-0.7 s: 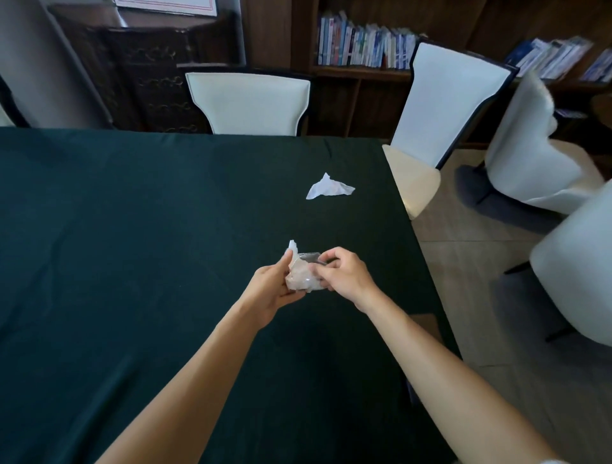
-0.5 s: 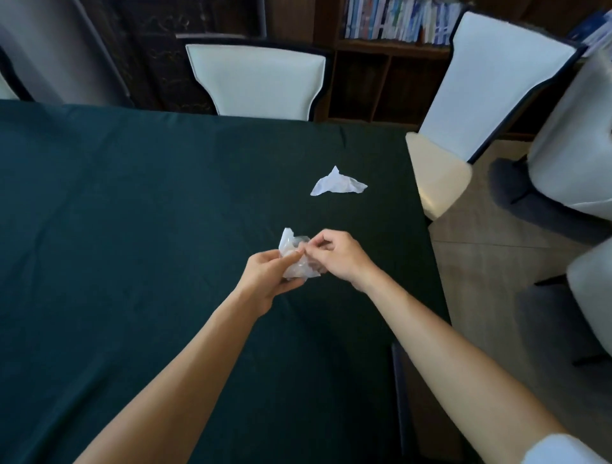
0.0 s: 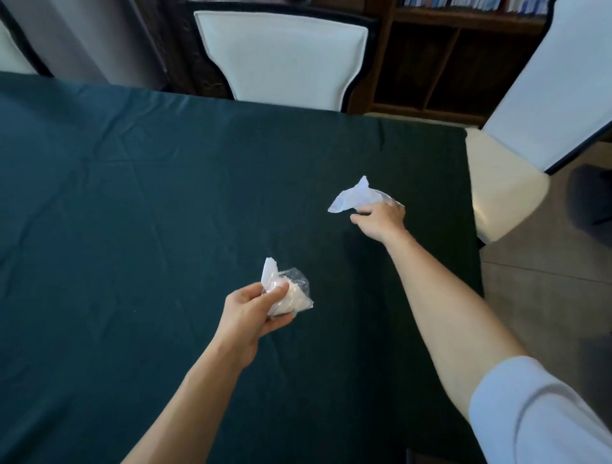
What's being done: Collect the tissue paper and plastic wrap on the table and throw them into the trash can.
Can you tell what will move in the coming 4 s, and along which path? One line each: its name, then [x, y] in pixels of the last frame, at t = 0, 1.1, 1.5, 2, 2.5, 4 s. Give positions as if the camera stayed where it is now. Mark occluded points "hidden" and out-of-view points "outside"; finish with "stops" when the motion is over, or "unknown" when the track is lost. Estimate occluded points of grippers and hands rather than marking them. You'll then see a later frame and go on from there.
crumpled clear plastic wrap and tissue bundle: [287, 291] hidden hidden hidden hidden outside
white tissue paper: [363, 198] hidden hidden hidden hidden outside

